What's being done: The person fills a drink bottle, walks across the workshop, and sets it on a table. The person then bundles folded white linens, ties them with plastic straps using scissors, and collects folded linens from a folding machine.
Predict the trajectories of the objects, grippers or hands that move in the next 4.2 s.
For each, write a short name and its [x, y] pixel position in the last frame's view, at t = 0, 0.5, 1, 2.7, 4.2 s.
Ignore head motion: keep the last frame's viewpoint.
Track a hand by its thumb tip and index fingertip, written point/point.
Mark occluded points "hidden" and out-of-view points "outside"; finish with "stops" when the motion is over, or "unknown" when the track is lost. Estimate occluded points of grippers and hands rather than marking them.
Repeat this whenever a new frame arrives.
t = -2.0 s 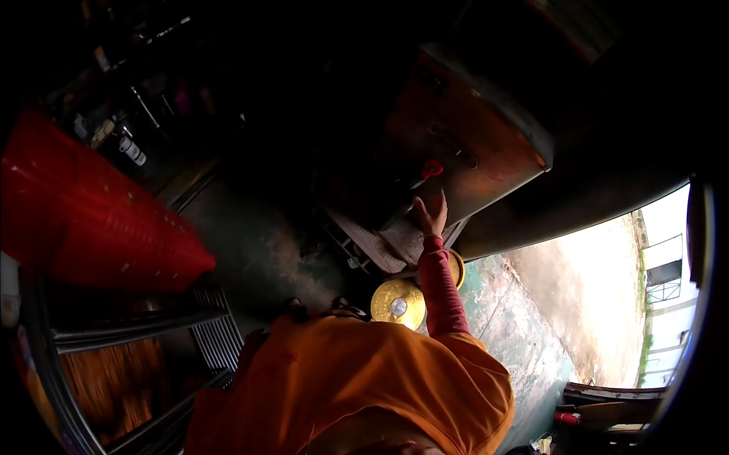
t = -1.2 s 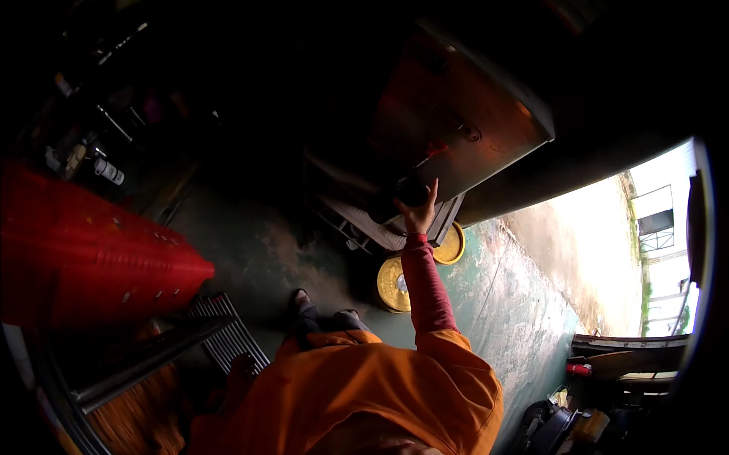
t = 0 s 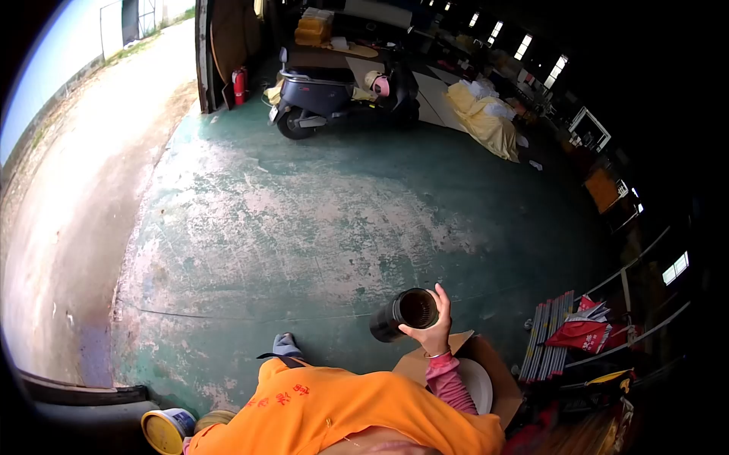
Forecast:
dark drink bottle: [404, 314] [455, 205] [474, 137] [475, 76] [460, 55]
left hand: [216, 396]/[218, 396] [317, 161]/[319, 162] [334, 181]/[332, 183] [431, 88]/[430, 88] [422, 66]/[422, 66]
right hand: [403, 325]/[438, 287] [451, 207]/[481, 198] [474, 136]/[492, 137] [476, 76]/[481, 76] [460, 55]/[465, 55]

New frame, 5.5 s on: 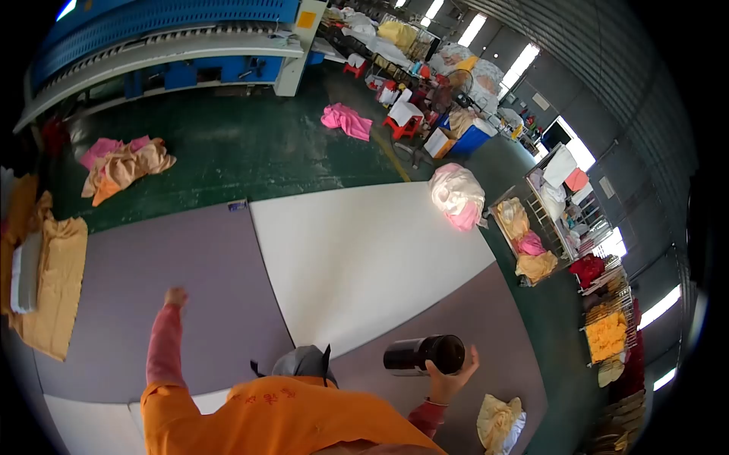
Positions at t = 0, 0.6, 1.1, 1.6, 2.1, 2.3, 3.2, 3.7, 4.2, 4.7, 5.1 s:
dark drink bottle: [424, 355] [425, 188] [424, 139] [421, 110] [416, 89] [415, 86] [418, 67] [419, 70] stops
left hand: [186, 299]/[183, 297] [258, 251]/[254, 253] [330, 103]/[330, 103] [331, 126]/[329, 127] [345, 76]/[343, 76] [368, 64]/[368, 64] [364, 59]/[363, 60] [372, 64]/[372, 65] [368, 62]/[367, 63] [370, 66]/[370, 67] [362, 64]/[362, 65]
right hand: [429, 362]/[470, 347] [427, 162]/[448, 157] [424, 114]/[438, 114] [420, 91]/[430, 90] [415, 73]/[423, 73] [414, 71]/[422, 71] [417, 57]/[423, 56] [418, 60]/[424, 59] [419, 63]/[425, 63] [420, 53]/[424, 53] [403, 46]/[403, 46]

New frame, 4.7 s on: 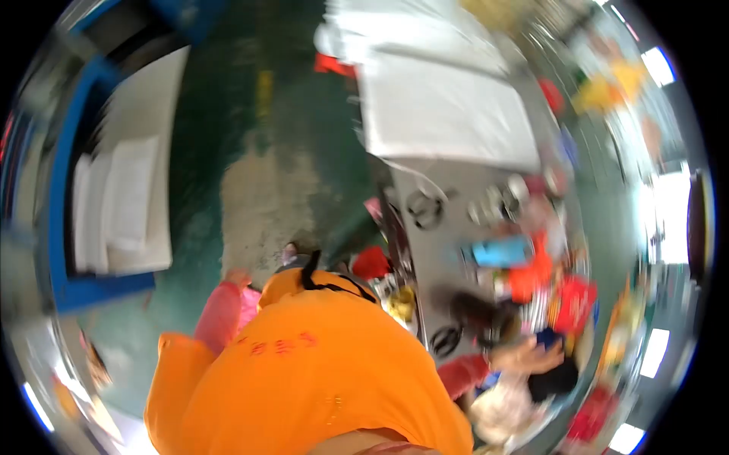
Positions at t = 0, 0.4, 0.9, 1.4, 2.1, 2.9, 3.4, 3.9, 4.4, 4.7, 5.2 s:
uneven stack of white linens: [416, 32] [416, 32] [416, 32] [416, 32] [416, 32] [403, 32] outside outside stops
neat stack of white linens: [450, 111] [450, 111] [450, 111] [450, 111] [450, 111] [450, 111] [450, 111] [450, 111] [458, 109] [455, 105] [409, 34]
left hand: [246, 271]/[246, 271] [213, 273]/[216, 270] [136, 245]/[143, 249] [142, 232]/[152, 234] [223, 112]/[215, 107] [338, 21]/[344, 25] outside outside [399, 63]/[398, 64] [400, 59]/[399, 64] [357, 6]/[357, 7]
right hand: [538, 331]/[561, 340] [451, 176]/[461, 165] [262, 96]/[266, 93] [241, 92]/[244, 73] [411, 46]/[417, 52] [482, 63]/[473, 66] [445, 7]/[439, 9] outside/[448, 7] [501, 156]/[500, 172] [499, 149]/[500, 170] [450, 40]/[455, 61]

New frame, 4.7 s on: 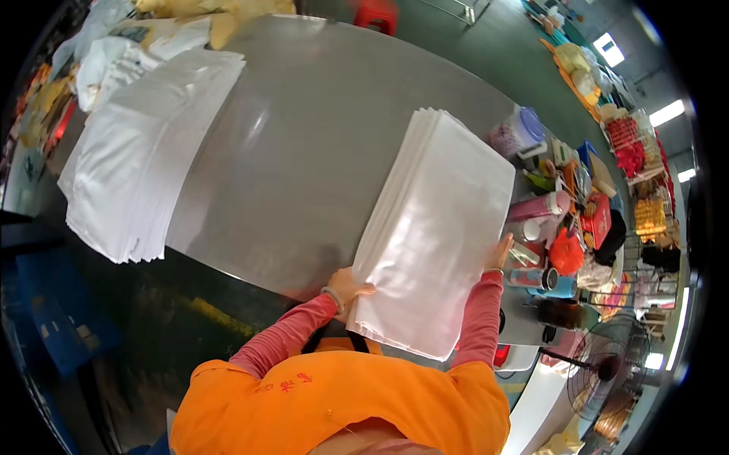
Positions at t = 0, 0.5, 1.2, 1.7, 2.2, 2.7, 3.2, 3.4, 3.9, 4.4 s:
neat stack of white linens: [433, 233] [295, 203] [233, 196] stops
left hand: [370, 288]/[361, 278] [215, 255]/[208, 244] [227, 339]/[219, 335] [298, 438]/[302, 432] outside outside outside outside outside outside
right hand: [507, 238]/[509, 237] [374, 192]/[389, 193] [357, 264]/[364, 250] [293, 353]/[291, 349] outside/[275, 453] outside/[289, 448] outside outside [290, 451]/[300, 445] outside

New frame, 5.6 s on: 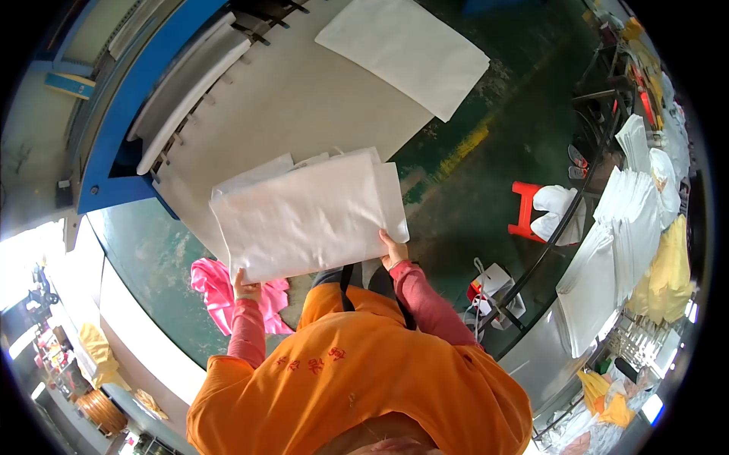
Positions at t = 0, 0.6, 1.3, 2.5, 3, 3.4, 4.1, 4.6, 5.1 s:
folded white linens: [310, 218] [350, 173] [400, 51] [400, 51] [400, 51] hidden hidden hidden hidden
folded white linens: [194, 97] [194, 97] [194, 97] [307, 204] [343, 180] [412, 35] [407, 41] stops
folded white linens: hidden hidden hidden [164, 115] [164, 115] [164, 115] [205, 89] [285, 174] [335, 216]
left hand: [240, 268]/[246, 266] [234, 152]/[235, 143] [188, 100]/[199, 104] [234, 268]/[235, 264] [216, 176]/[215, 169] [255, 12]/[259, 10] [198, 112]/[205, 109] [278, 221]/[288, 217] [238, 271]/[240, 267]
right hand: [382, 230]/[384, 227] [454, 192]/[460, 180] [459, 201]/[455, 203] [383, 210]/[388, 202] [452, 193]/[460, 179] [495, 116]/[495, 108] [457, 222]/[455, 222] [375, 191]/[367, 190] [400, 227]/[402, 223]

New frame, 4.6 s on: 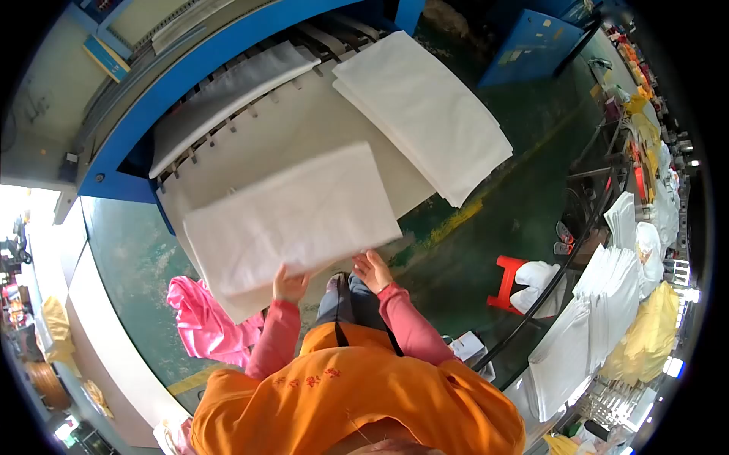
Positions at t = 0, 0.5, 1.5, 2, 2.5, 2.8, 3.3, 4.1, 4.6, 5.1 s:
folded white linens: [293, 222] [332, 271] [514, 429] [511, 434] [515, 439] [510, 432] [499, 437] [511, 434] [504, 423] [482, 399]
left hand: [275, 264]/[285, 262] [226, 302]/[228, 298] [492, 427]/[494, 422] [453, 378]/[451, 377] [519, 395]/[525, 386] [493, 446]/[494, 444] [500, 414]/[515, 411] [497, 408]/[513, 404] [485, 420]/[477, 419] [458, 399]/[455, 391]
right hand: [373, 254]/[365, 252] [390, 290]/[392, 287] outside [497, 408]/[511, 409] [501, 416]/[510, 414] [504, 444]/[504, 439] outside [507, 435]/[508, 429] [484, 444]/[482, 443] [492, 435]/[492, 426]

